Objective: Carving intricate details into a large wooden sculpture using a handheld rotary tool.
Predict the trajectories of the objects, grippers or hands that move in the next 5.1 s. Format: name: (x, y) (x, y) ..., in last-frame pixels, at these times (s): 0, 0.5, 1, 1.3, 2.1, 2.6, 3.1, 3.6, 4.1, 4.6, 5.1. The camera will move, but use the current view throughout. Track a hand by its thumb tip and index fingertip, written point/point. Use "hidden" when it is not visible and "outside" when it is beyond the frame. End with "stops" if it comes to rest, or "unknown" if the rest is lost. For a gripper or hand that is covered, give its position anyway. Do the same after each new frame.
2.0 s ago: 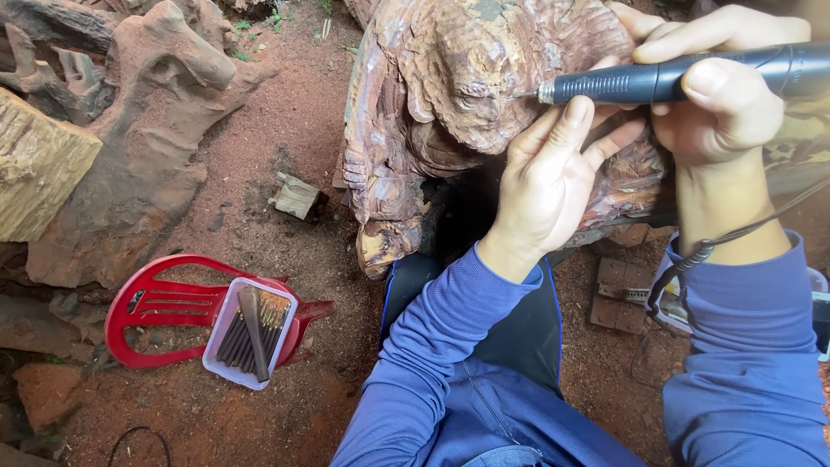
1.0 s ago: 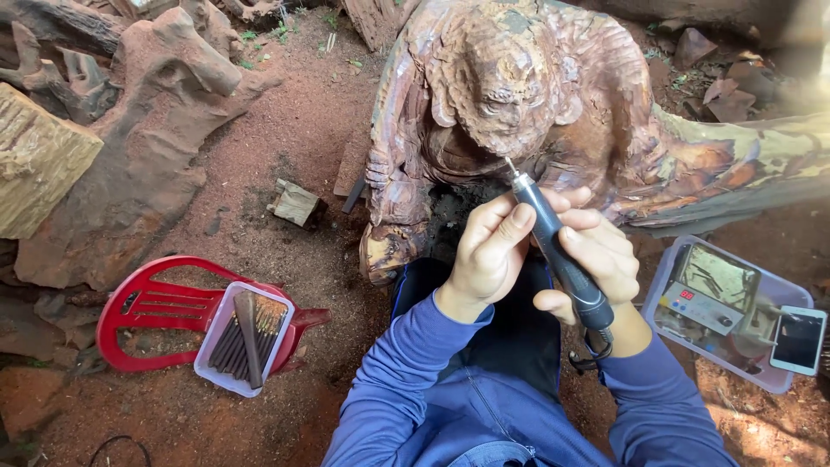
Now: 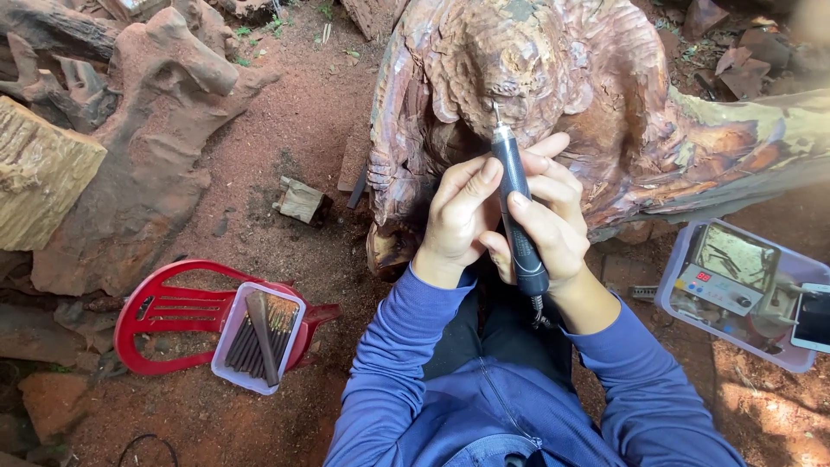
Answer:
black handheld rotary carving tool: (520, 215) (528, 218) (534, 215) (585, 227) (575, 202) (581, 200) (591, 200) (632, 213) (636, 163) (646, 164) (660, 164)
left hand: (497, 163)/(537, 164) (505, 163)/(550, 163) (511, 164)/(557, 161) (528, 178)/(567, 164) (522, 146)/(549, 155) (524, 145)/(551, 152) (539, 144)/(562, 139) (560, 152)/(588, 132) (545, 142)/(567, 132) (551, 143)/(573, 133) (563, 144)/(586, 134)
right hand: (481, 234)/(506, 189) (492, 236)/(516, 194) (495, 235)/(520, 192) (556, 255)/(565, 197) (530, 207)/(537, 150) (538, 205)/(541, 150) (566, 190)/(565, 140) (595, 179)/(593, 129) (574, 160)/(575, 116) (582, 157)/(582, 118) (596, 155)/(594, 113)

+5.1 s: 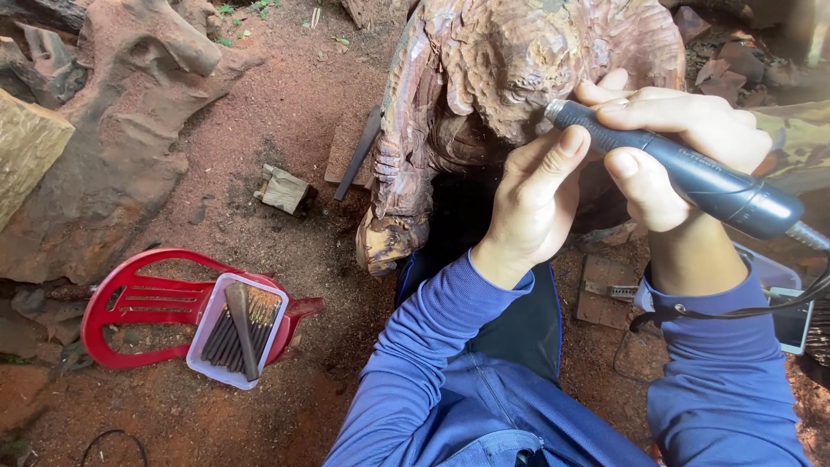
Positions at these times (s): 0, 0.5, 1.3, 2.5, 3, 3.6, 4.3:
black handheld rotary carving tool: (674, 165) (577, 247) (465, 156) (497, 194) (506, 186) (516, 254) (585, 266)
left hand: (574, 140)/(600, 131) (554, 198)/(592, 198) (483, 141)/(480, 154) (499, 159)/(534, 165) (517, 151)/(543, 169) (514, 224)/(542, 210) (571, 220)/(600, 210)
right hand: (609, 152)/(609, 109) (545, 237)/(566, 201) (422, 227)/(495, 154) (484, 221)/(513, 162) (496, 215)/(526, 156) (519, 277)/(518, 225) (550, 290)/(577, 242)

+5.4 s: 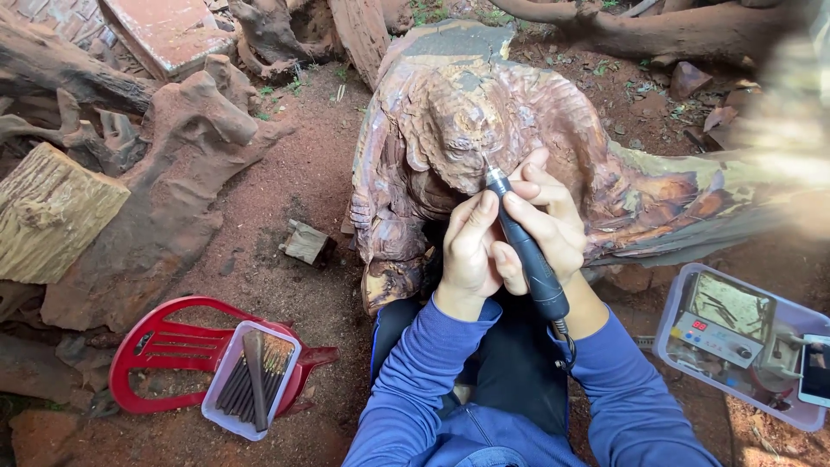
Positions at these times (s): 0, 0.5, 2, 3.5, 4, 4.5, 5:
black handheld rotary carving tool: (527, 249) (541, 256) (471, 252) (474, 253) (477, 256) (478, 254) (471, 252)
left hand: (491, 196)/(531, 192) (501, 200)/(532, 193) (441, 182)/(467, 188) (445, 183)/(471, 189) (449, 187)/(472, 197) (451, 184)/(472, 201) (441, 185)/(465, 195)
right hand: (490, 248)/(503, 194) (488, 248)/(514, 197) (430, 214)/(444, 173) (435, 218)/(448, 181) (439, 223)/(452, 182) (438, 221)/(456, 181) (431, 219)/(445, 178)

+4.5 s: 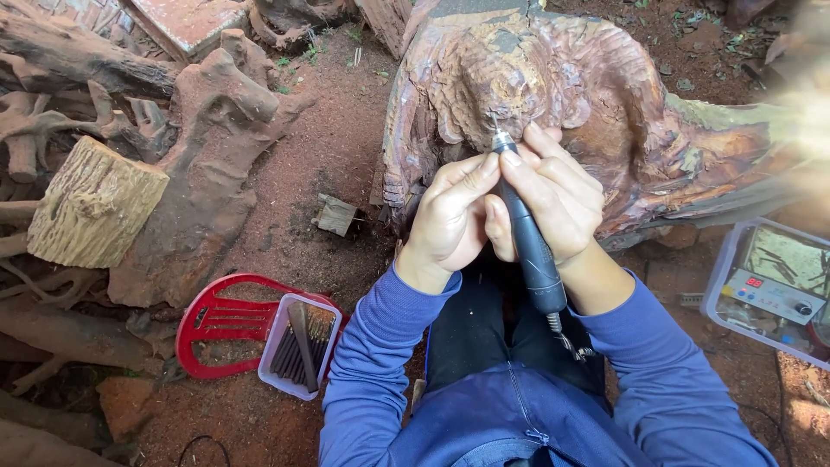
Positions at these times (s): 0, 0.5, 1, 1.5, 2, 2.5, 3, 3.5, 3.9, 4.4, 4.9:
left hand: (492, 157)/(516, 174) (481, 158)/(508, 167) (480, 159)/(505, 167) (480, 160)/(506, 168) (483, 157)/(509, 165) (485, 157)/(512, 164) (483, 153)/(510, 155) (489, 156)/(515, 163) (493, 159)/(518, 174) (501, 163)/(527, 171) (500, 160)/(526, 168)
right hand: (484, 199)/(501, 154) (477, 198)/(489, 152) (473, 200)/(485, 155) (471, 201)/(483, 159) (472, 198)/(487, 151) (475, 196)/(491, 151) (476, 196)/(488, 149) (485, 201)/(497, 149) (487, 203)/(502, 153) (496, 202)/(511, 156) (497, 203)/(509, 155)

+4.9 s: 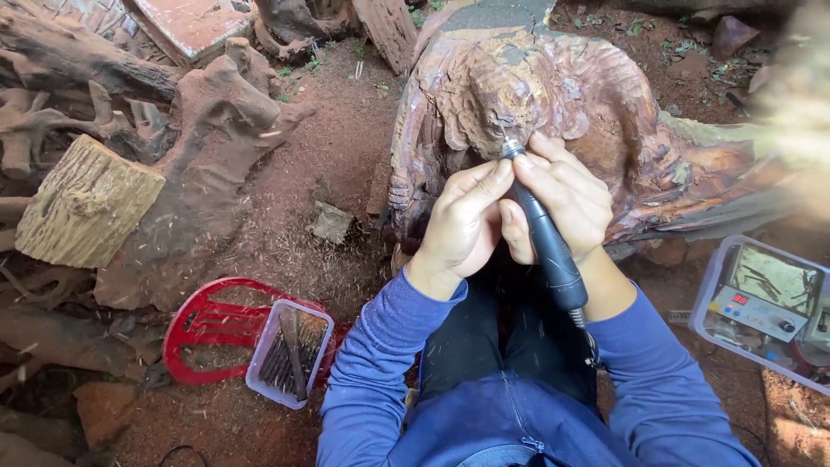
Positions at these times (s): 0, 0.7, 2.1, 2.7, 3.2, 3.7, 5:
black handheld rotary carving tool: (545, 231) (575, 233) (569, 241) (582, 228) (576, 211) (576, 217) (566, 224)
left hand: (505, 166)/(529, 175) (540, 164)/(564, 167) (531, 173)/(558, 176) (566, 158)/(589, 149) (551, 142)/(578, 133) (548, 148)/(578, 144) (540, 159)/(572, 152)
right hand: (502, 204)/(516, 159) (532, 205)/(554, 155) (524, 216)/(546, 169) (597, 242)/(599, 172) (587, 227)/(587, 149) (582, 232)/(584, 155) (570, 235)/(572, 160)

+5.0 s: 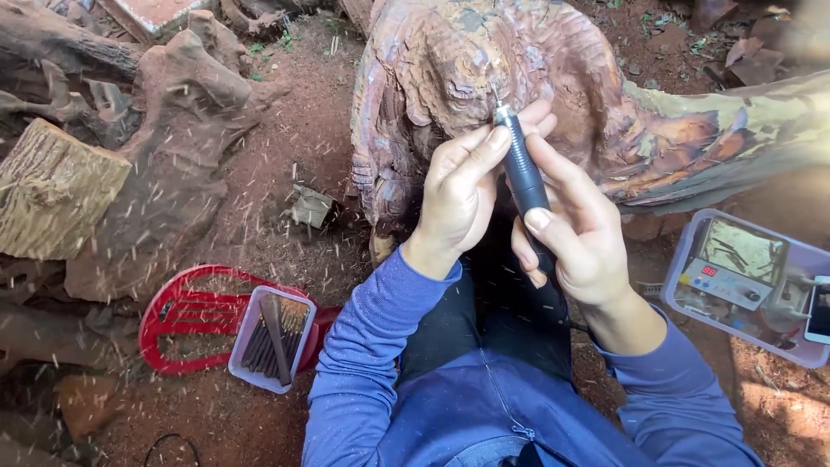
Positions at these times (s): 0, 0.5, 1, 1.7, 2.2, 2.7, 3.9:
black handheld rotary carving tool: (530, 198) (534, 193) (533, 190) (532, 199) (533, 202) (546, 185) (553, 178)
left hand: (503, 132)/(536, 125) (508, 123)/(539, 116) (506, 121)/(537, 113) (505, 131)/(538, 127) (502, 136)/(536, 126) (513, 130)/(549, 114) (515, 119)/(552, 102)
right hand: (534, 209)/(535, 132) (537, 204)/(542, 128) (537, 200)/(541, 123) (536, 209)/(539, 131) (536, 212)/(534, 137) (549, 207)/(546, 131) (554, 203)/(548, 120)

